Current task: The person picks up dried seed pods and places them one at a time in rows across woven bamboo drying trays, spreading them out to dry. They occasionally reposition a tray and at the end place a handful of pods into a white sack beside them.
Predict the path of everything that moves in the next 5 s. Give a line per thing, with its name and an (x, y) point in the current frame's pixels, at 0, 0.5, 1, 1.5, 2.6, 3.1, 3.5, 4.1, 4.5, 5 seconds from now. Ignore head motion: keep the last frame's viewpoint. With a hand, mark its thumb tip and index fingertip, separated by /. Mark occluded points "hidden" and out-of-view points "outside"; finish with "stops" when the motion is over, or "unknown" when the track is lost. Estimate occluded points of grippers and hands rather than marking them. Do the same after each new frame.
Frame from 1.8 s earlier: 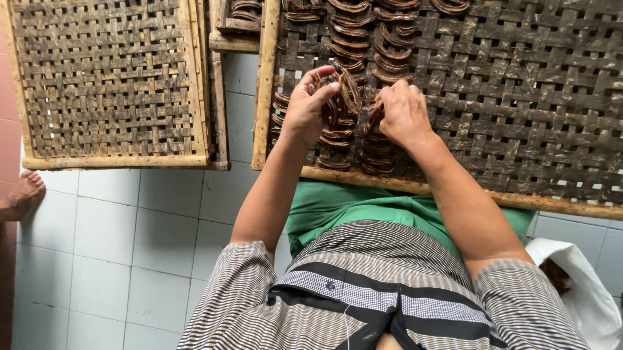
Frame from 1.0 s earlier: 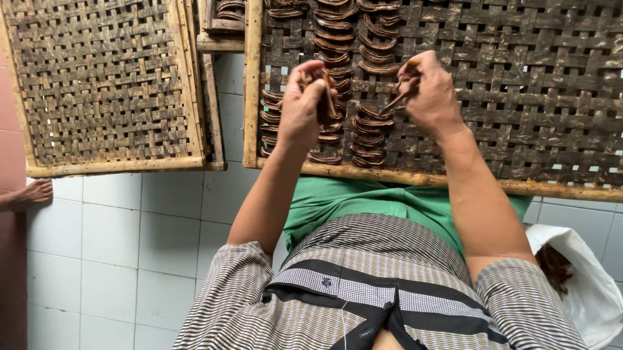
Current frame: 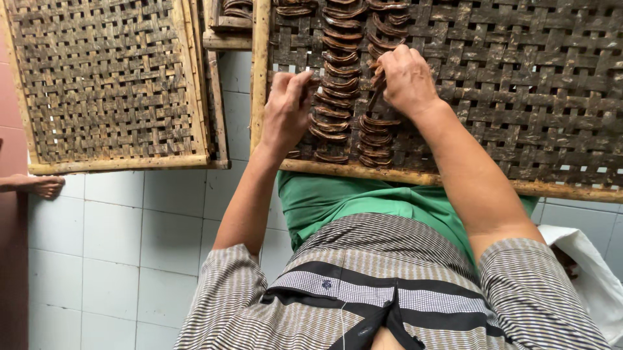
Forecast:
bunch of curved brown dried pods: (310, 89) (343, 92) (317, 74) (337, 68) (338, 82) (363, 102) (318, 78) (286, 76) (295, 75) (345, 81)
bunch of curved brown dried pods: (378, 83) (375, 105) (365, 132) (415, 73) (423, 83) (419, 81) (372, 127) (381, 104) (357, 91) (380, 77)
left hand: (309, 95)/(309, 74) (334, 89)/(342, 74) (319, 66)/(317, 60) (348, 65)/(347, 61) (359, 87)/(353, 82) (386, 115)/(376, 102) (318, 63)/(326, 48) (274, 49)/(284, 34) (292, 56)/(299, 37) (361, 80)/(366, 68)
right hand: (393, 75)/(385, 63) (390, 109)/(380, 94) (380, 122)/(370, 108) (403, 64)/(405, 64) (414, 66)/(415, 67) (443, 46)/(432, 48) (385, 121)/(376, 111) (381, 98)/(381, 86) (351, 86)/(352, 78) (374, 77)/(375, 65)

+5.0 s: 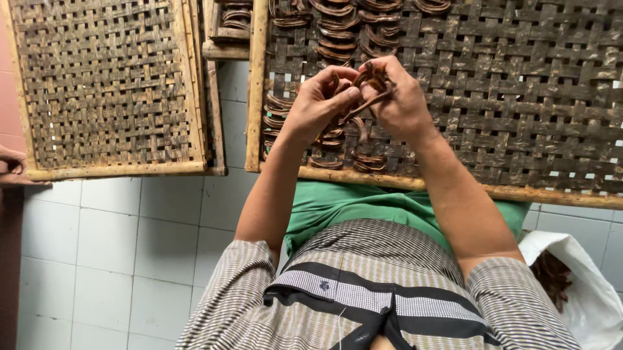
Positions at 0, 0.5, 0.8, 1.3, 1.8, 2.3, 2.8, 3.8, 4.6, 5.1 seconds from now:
white sack: (574, 284) (574, 284) (574, 284) (574, 284) (574, 284) (574, 284) (574, 284) (574, 284) outside (560, 336)
bunch of curved brown dried pods: (339, 89) (291, 79) (277, 84) (251, 77) (243, 81) (272, 75) (353, 90) (549, 279) hidden hidden
bunch of curved brown dried pods: (372, 86) (351, 135) (358, 112) (353, 131) (338, 103) (311, 99) (372, 86) (559, 294) hidden hidden
left hand: (353, 89)/(359, 77) (283, 58)/(290, 48) (264, 61)/(275, 52) (235, 56)/(246, 45) (222, 57)/(232, 52) (280, 78)/(282, 82) (357, 103)/(348, 94) (558, 292)/(551, 267) (479, 267)/(486, 259) (472, 259)/(485, 258)
right hand: (367, 86)/(367, 74) (353, 127)/(360, 113) (354, 120)/(352, 107) (342, 132)/(340, 114) (340, 105)/(334, 87) (327, 96)/(317, 84) (363, 78)/(362, 68) (532, 291)/(539, 280) (471, 304)/(480, 282) (491, 337)/(498, 326)

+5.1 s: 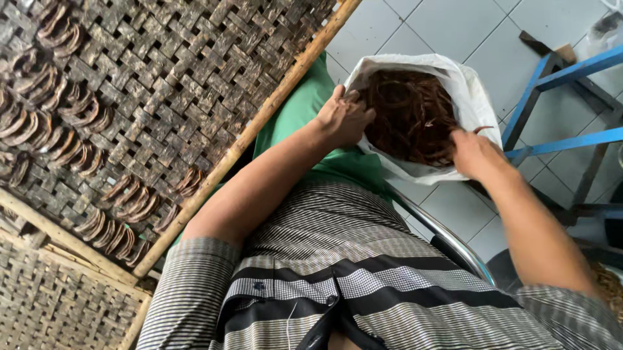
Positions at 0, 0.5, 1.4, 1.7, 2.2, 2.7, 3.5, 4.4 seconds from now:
white sack: (423, 119) (419, 116) (363, 91) stops
small bunch of brown dried pods: hidden hidden (131, 174) (120, 174) (112, 200) (92, 212) (134, 222) (111, 228)
handful of brown dried pods: hidden hidden (202, 169) (202, 174) (146, 170) (133, 185) (140, 206) (165, 159)
left hand: (361, 126)/(368, 113) (368, 133)/(360, 119) (130, 179)/(126, 173) (116, 182)/(110, 175) (102, 211)/(101, 198) (96, 221)/(82, 212) (122, 223)/(119, 220) (114, 224)/(101, 222)
right hand: (449, 150)/(446, 136) (393, 96)/(405, 67) (197, 161)/(192, 157) (206, 172)/(198, 169) (158, 171)/(144, 165) (143, 178)/(125, 179) (151, 206)/(130, 200) (168, 171)/(159, 159)

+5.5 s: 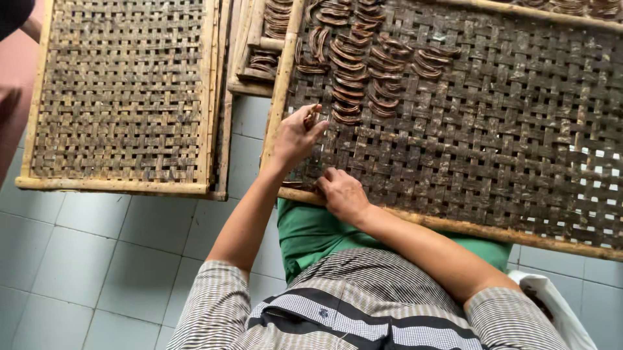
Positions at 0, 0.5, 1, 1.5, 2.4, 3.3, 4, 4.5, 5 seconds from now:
small bunch of brown dried pods: (311, 117) (350, 114) (356, 114) (352, 117) (349, 133) (376, 123) hidden hidden hidden
handful of brown dried pods: (319, 187) (345, 175) (372, 115) (376, 102) (377, 90) (393, 147) (423, 173) stops
bunch of brown dried pods: (315, 41) (315, 41) (315, 41) (315, 41) (315, 41) (315, 41) (344, 8) outside (338, 3)
left hand: (325, 125)/(317, 109) (344, 111)/(356, 102) (352, 111)/(354, 105) (351, 118)/(357, 104) (342, 137)/(356, 127) (381, 124)/(386, 101) (339, 17)/(350, 9) outside outside
right hand: (321, 191)/(319, 185) (342, 169)/(346, 162) (375, 110)/(373, 104) (373, 98)/(378, 92) (375, 92)/(380, 80) (395, 129)/(390, 127) (430, 159)/(425, 155) stops

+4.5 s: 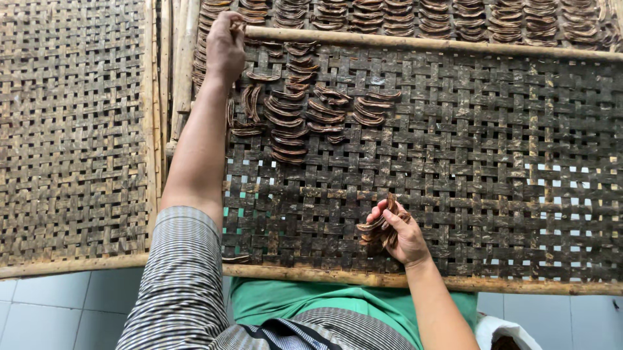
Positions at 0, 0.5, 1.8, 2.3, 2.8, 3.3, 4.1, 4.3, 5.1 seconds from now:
handful of brown dried pods: (381, 228) (382, 225) (381, 223) (382, 222) (381, 223) (384, 221) (374, 203) (373, 208) (373, 209)
bunch of brown dried pods: (237, 31) (264, 63) (249, 77) (257, 89) (248, 91) (247, 90) (274, 110) (232, 71) (249, 64)
left hand: (244, 23)/(245, 14) (265, 52)/(264, 41) (249, 56)/(255, 59) (256, 80)/(257, 77) (252, 86)/(243, 74) (248, 83)/(243, 65) (265, 90)/(271, 89) (239, 50)/(234, 39) (241, 61)/(244, 51)
right hand: (388, 211)/(382, 205) (389, 211)/(383, 205) (389, 210)/(382, 203) (389, 209)/(383, 203) (389, 209)/(383, 202) (391, 209)/(384, 202) (379, 184)/(379, 186) (374, 193)/(376, 189) (375, 194)/(373, 188)

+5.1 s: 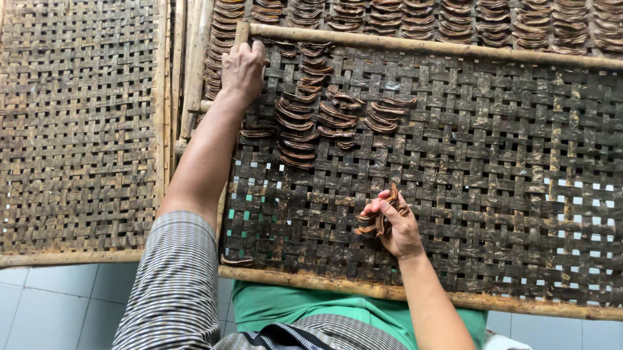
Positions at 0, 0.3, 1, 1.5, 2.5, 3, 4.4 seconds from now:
white sack: (504, 343) (504, 343) (504, 343) (504, 343) (504, 343) (504, 343) outside
handful of brown dried pods: (381, 218) (379, 218) (380, 216) (382, 216) (422, 273) outside hidden
bunch of brown dried pods: (261, 64) (239, 57) (277, 52) (296, 63) (424, 242) outside hidden
left hand: (253, 61)/(257, 50) (272, 50)/(281, 41) (279, 43)/(285, 39) (290, 57)/(298, 52) (437, 247)/(436, 236) outside outside
right hand: (384, 203)/(383, 197) (385, 203)/(382, 196) (386, 203)/(382, 196) (386, 202)/(383, 195) (439, 252)/(424, 234) outside outside

